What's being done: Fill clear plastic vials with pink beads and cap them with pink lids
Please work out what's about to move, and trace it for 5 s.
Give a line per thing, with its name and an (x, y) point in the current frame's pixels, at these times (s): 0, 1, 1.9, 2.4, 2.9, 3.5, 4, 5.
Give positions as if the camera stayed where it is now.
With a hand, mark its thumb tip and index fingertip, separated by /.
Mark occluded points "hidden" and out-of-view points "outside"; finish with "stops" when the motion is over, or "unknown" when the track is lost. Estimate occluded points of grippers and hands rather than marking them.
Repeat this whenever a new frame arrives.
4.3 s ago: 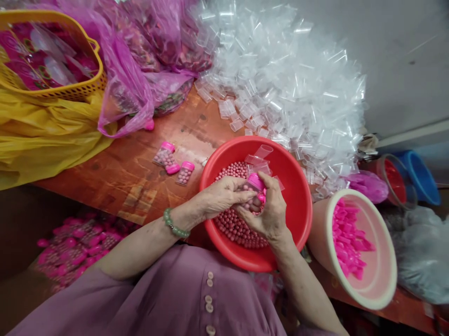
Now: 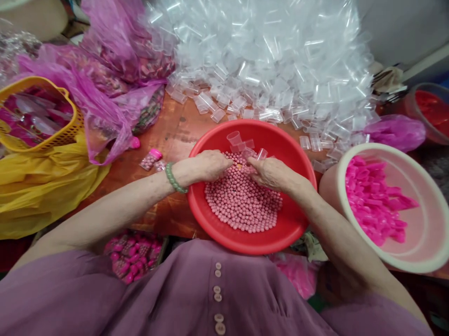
clear plastic vial: hidden hidden (239, 181) (234, 168) (234, 175) (231, 172) (230, 177) (225, 165)
left hand: (223, 170)/(225, 170) (230, 206)/(230, 210) (240, 194)/(248, 179) (237, 178)/(242, 160) (235, 178)/(243, 168) (240, 182)/(243, 170) (239, 186)/(242, 169) (226, 158)/(231, 159)
right hand: (250, 174)/(250, 170) (254, 200)/(250, 199) (247, 203)/(243, 206) (224, 209)/(210, 203) unknown

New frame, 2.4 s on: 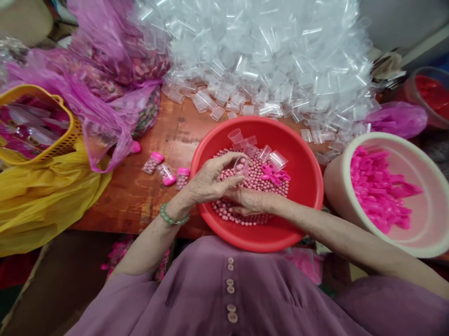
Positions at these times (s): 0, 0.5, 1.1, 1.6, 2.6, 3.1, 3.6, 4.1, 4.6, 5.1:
clear plastic vial: (240, 168) (241, 175) (238, 172) (237, 178) (232, 166) (230, 167) (232, 172) (232, 170) (228, 168) (235, 170)
pink plastic lid: hidden hidden hidden hidden hidden (266, 168) (271, 156) (255, 168) (253, 165) (260, 166)
left hand: (245, 178)/(248, 160) (243, 179)/(250, 168) (248, 182)/(250, 170) (248, 186)/(249, 169) (234, 159)/(237, 159) (242, 176)/(242, 160) (243, 186)/(244, 165) (246, 183)/(246, 167) (244, 183)/(249, 172) (245, 178)/(246, 185)

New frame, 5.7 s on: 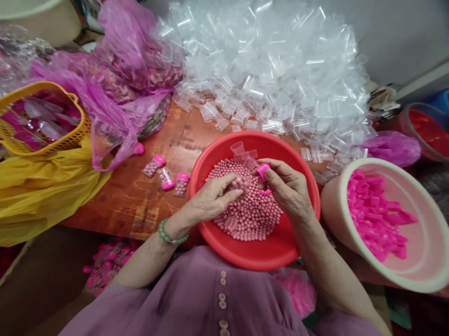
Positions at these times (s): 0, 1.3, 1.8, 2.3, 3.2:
pink plastic lid: (263, 172) (257, 174) (252, 180) (250, 186) (239, 171)
right hand: (264, 172)/(259, 162) (259, 177)/(254, 171) (255, 183)/(248, 178) (252, 188)/(246, 183) (241, 169)/(240, 165)

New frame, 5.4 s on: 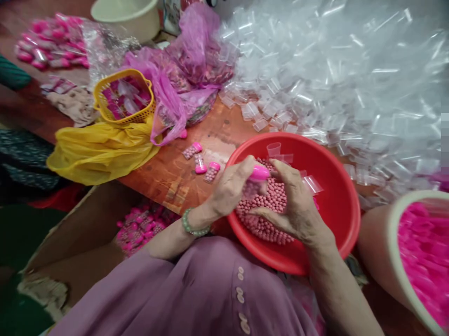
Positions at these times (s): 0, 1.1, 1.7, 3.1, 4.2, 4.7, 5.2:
clear plastic vial: (254, 186) (175, 166) stops
pink plastic lid: (260, 174) (185, 167) stops
clear plastic vial: hidden hidden (272, 192) (266, 178) (271, 182) (267, 176) (270, 184)
pink plastic lid: hidden hidden hidden hidden (292, 186) (284, 184) (298, 172)
left hand: (251, 156)/(264, 178) (253, 186)/(253, 192) (278, 207)/(286, 192) (274, 187)/(275, 187) (280, 188)/(280, 182) (277, 182)/(277, 177) (275, 177)/(282, 182)
right hand: (253, 203)/(271, 162) (256, 223)/(242, 219) (278, 202)/(267, 191) (293, 201)/(287, 203) (314, 181)/(317, 179) (282, 189)/(278, 180) (294, 175)/(297, 164)

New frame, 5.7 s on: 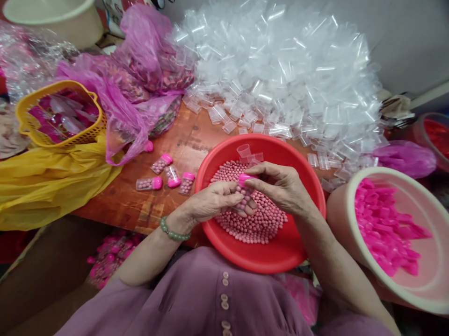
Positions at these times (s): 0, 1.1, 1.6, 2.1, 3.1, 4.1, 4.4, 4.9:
clear plastic vial: (242, 194) (241, 186) (239, 186) (240, 191) (236, 198) (144, 187) stops
pink plastic lid: (246, 180) (244, 175) (243, 176) (243, 181) (237, 186) (157, 187) stops
left hand: (249, 196)/(255, 197) (249, 192)/(253, 187) (247, 187)/(247, 187) (244, 186)/(242, 191) (229, 171)/(235, 188) (214, 179)/(217, 168) (230, 186)/(232, 182) (232, 186)/(232, 184)
right hand: (246, 181)/(244, 176) (243, 175)/(243, 172) (230, 197)/(236, 166) (230, 196)/(230, 168) (221, 205)/(221, 176) (269, 172)/(269, 174) (257, 174)/(260, 171) (260, 187)/(258, 183)

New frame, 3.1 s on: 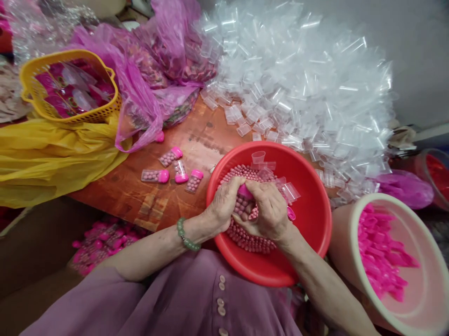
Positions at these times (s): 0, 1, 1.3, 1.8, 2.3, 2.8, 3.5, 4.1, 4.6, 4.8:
clear plastic vial: (243, 203) (150, 178) stops
pink plastic lid: (246, 191) (162, 180) stops
clear plastic vial: hidden hidden hidden (254, 182) (252, 186) (249, 186) (248, 202) (256, 201) stops
left hand: (245, 177)/(251, 196) (231, 183)/(235, 172) (244, 192)/(245, 188) (247, 192)/(245, 191) (246, 190)/(244, 191) (241, 189)/(242, 191) (254, 214)/(256, 183) (263, 210)/(260, 206) (264, 210)/(264, 206) (264, 207)/(259, 207)
right hand: (234, 211)/(243, 183) (279, 183)/(278, 184) (266, 182)/(268, 179) (267, 195)/(265, 191) (273, 191)/(269, 192) (236, 210)/(227, 207) (255, 216)/(240, 203) (266, 212)/(256, 199) (258, 216)/(253, 202) (270, 207)/(278, 200)

